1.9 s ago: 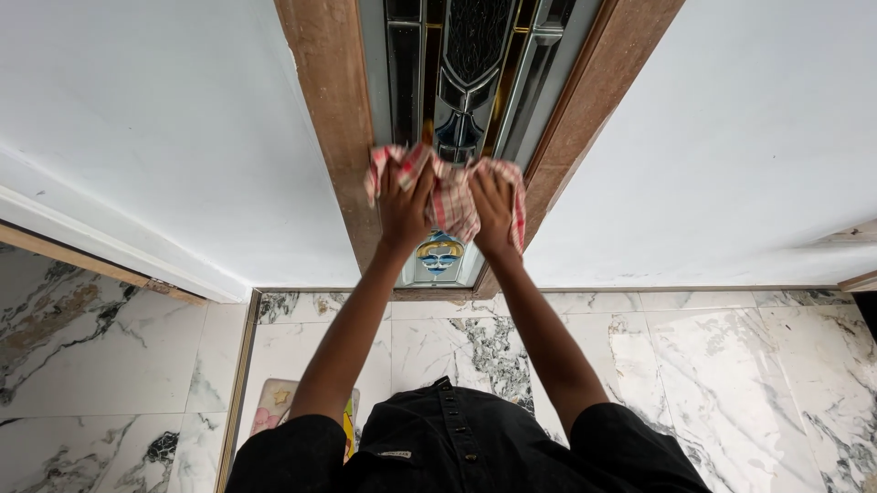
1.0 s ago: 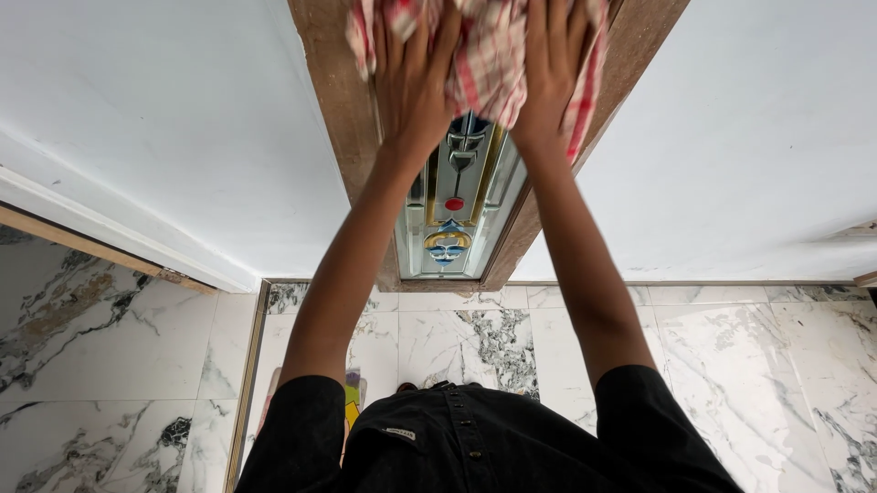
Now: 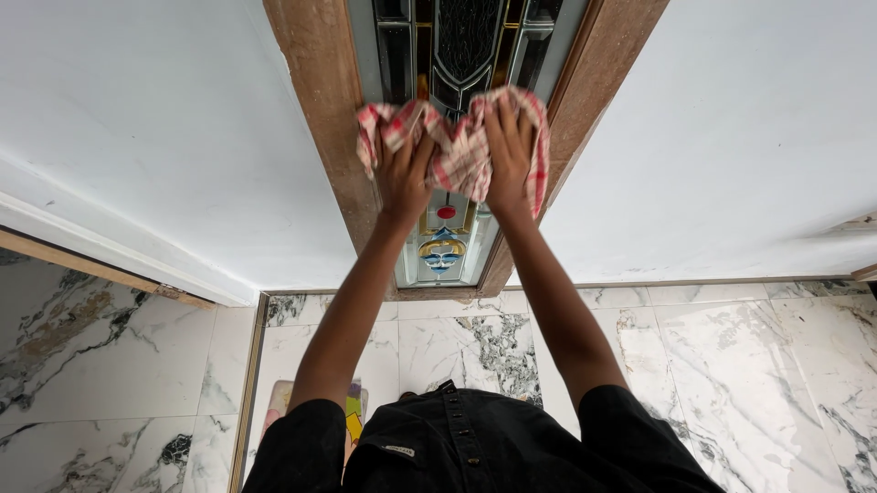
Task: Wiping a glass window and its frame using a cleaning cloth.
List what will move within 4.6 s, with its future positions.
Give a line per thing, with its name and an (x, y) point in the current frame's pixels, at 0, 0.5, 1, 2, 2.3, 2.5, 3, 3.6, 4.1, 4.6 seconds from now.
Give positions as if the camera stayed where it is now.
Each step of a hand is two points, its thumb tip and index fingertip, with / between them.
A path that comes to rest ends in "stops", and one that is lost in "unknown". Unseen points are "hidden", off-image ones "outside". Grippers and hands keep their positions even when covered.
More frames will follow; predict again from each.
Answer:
red and white checkered cloth: (456, 145) (457, 81) (444, 220) (458, 83) (455, 157) (451, 202) (443, 211) (454, 112) (437, 243) (460, 252)
left hand: (440, 151)/(433, 127) (445, 69)/(415, 59) (432, 212)/(428, 190) (430, 82)/(419, 35) (437, 160)/(427, 128) (427, 198)/(426, 173) (425, 208)/(422, 184) (437, 115)/(421, 79) (422, 246)/(424, 226) (463, 260)/(441, 218)
right hand: (478, 128)/(488, 106) (475, 69)/(486, 74) (458, 225)/(457, 211) (468, 81)/(506, 37) (470, 152)/(476, 127) (466, 200)/(464, 179) (453, 219)/(465, 186) (475, 106)/(480, 72) (466, 252)/(447, 228) (469, 260)/(492, 233)

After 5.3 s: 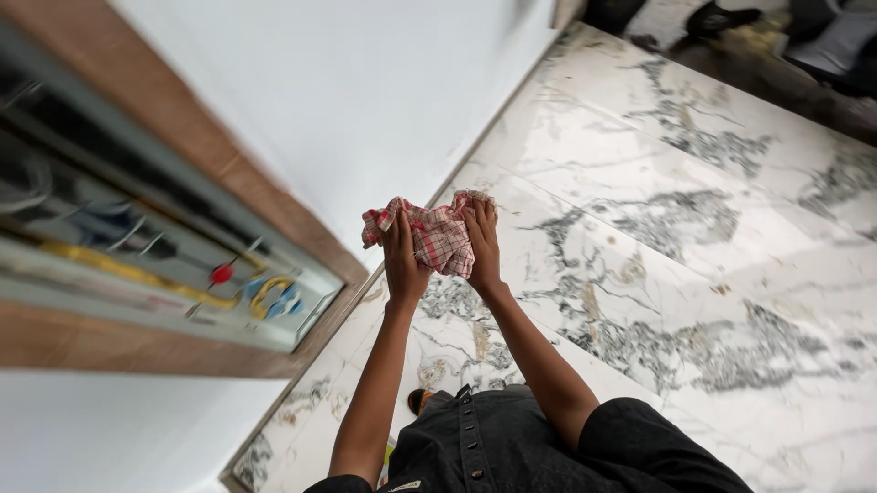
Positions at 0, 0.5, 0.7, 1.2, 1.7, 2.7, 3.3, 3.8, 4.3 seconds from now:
red and white checkered cloth: (433, 234) (747, 260) (854, 302) outside outside outside outside hidden hidden
left hand: (439, 245)/(400, 209) (740, 274)/(746, 213) (837, 305)/(854, 252) outside outside outside outside unknown
right hand: (446, 239)/(465, 206) (753, 270)/(803, 262) (858, 313)/outside outside outside outside outside unknown

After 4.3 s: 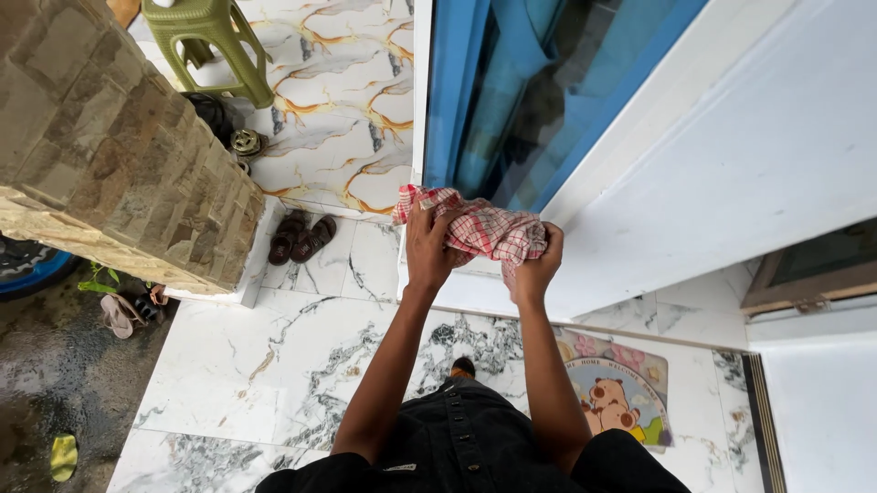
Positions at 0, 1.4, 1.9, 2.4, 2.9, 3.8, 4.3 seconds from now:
red and white checkered cloth: (480, 229) (501, 161) outside (537, 72) (473, 207) (559, 15) outside
left hand: (463, 233)/(457, 209) (481, 156)/(475, 126) outside (493, 71)/(466, 23) (442, 203)/(434, 180) outside unknown
right hand: (517, 237)/(530, 225) (511, 166)/(554, 146) (579, 22)/outside (528, 80)/(597, 43) (482, 218)/(504, 195) (548, 47)/outside outside

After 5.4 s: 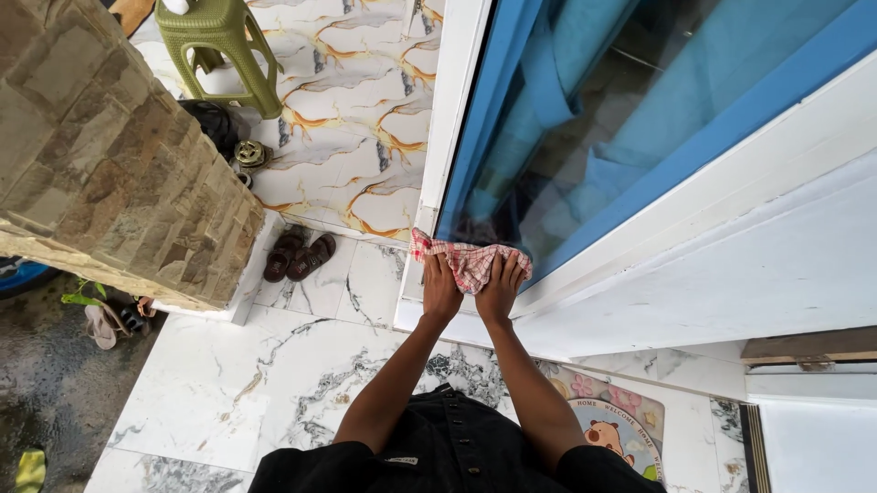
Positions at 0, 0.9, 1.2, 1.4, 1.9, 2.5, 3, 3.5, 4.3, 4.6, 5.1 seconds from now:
red and white checkered cloth: (471, 263) (597, 76) (602, 70) (564, 108) (480, 233) (484, 232) (538, 147) (509, 200) (481, 250) (482, 242) (549, 109)
left hand: (455, 275)/(439, 246) (541, 44)/(551, 23) (526, 80)/(520, 42) (486, 123)/(482, 118) (474, 260)/(453, 221) (478, 236)/(467, 222) (517, 152)/(508, 119) unknown
right hand: (478, 272)/(499, 249) (596, 82)/(714, 34) (608, 63)/(734, 3) (552, 109)/(663, 61) (486, 238)/(527, 217) (486, 251)/(520, 225) (535, 162)/(598, 125) unknown

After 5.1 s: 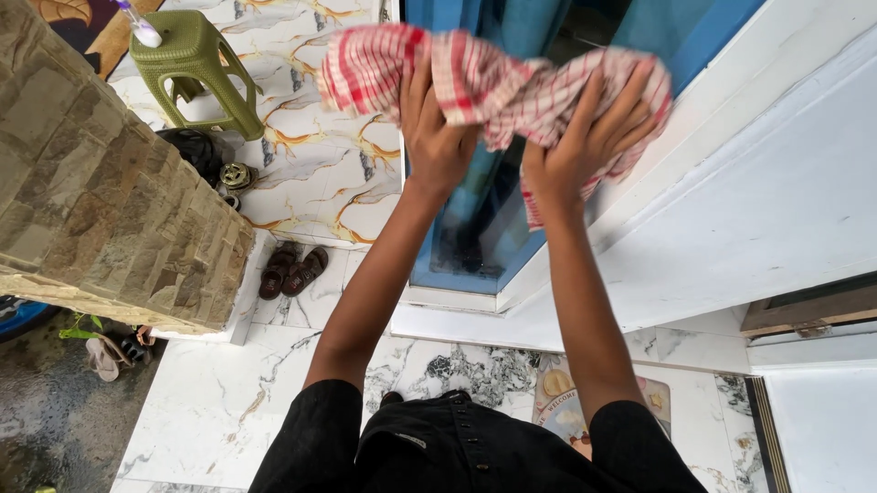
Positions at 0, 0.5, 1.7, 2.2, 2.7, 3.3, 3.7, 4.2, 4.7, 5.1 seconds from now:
red and white checkered cloth: (496, 90) (609, 22) (465, 243) (495, 144) (608, 25) (485, 162) (468, 227) (467, 231) (492, 124) outside
left hand: (488, 111)/(478, 103) (573, 6)/outside (471, 254)/(467, 233) (505, 168)/(503, 136) outside (490, 178)/(484, 155) (471, 240)/(473, 219) (475, 243)/(478, 222) (502, 144)/(502, 116) outside
right hand: (535, 120)/(601, 78) outside (479, 259)/(501, 232) (522, 174)/(556, 135) (600, 1)/outside (508, 179)/(532, 145) (490, 245)/(504, 218) (482, 250)/(499, 223) (513, 151)/(537, 108) outside

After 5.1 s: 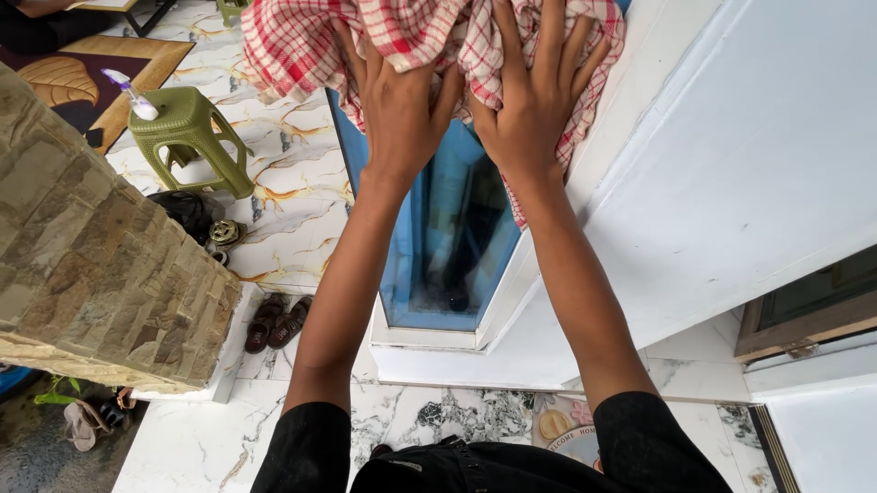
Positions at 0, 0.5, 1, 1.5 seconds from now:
red and white checkered cloth: (436, 38) (425, 242) (417, 275) (370, 270)
left hand: (458, 68)/(437, 53) (436, 255)/(427, 232) (411, 287)/(414, 267) (368, 284)/(366, 263)
right hand: (478, 79)/(502, 5) (452, 249)/(457, 237) (440, 289)/(444, 268) (386, 281)/(394, 262)

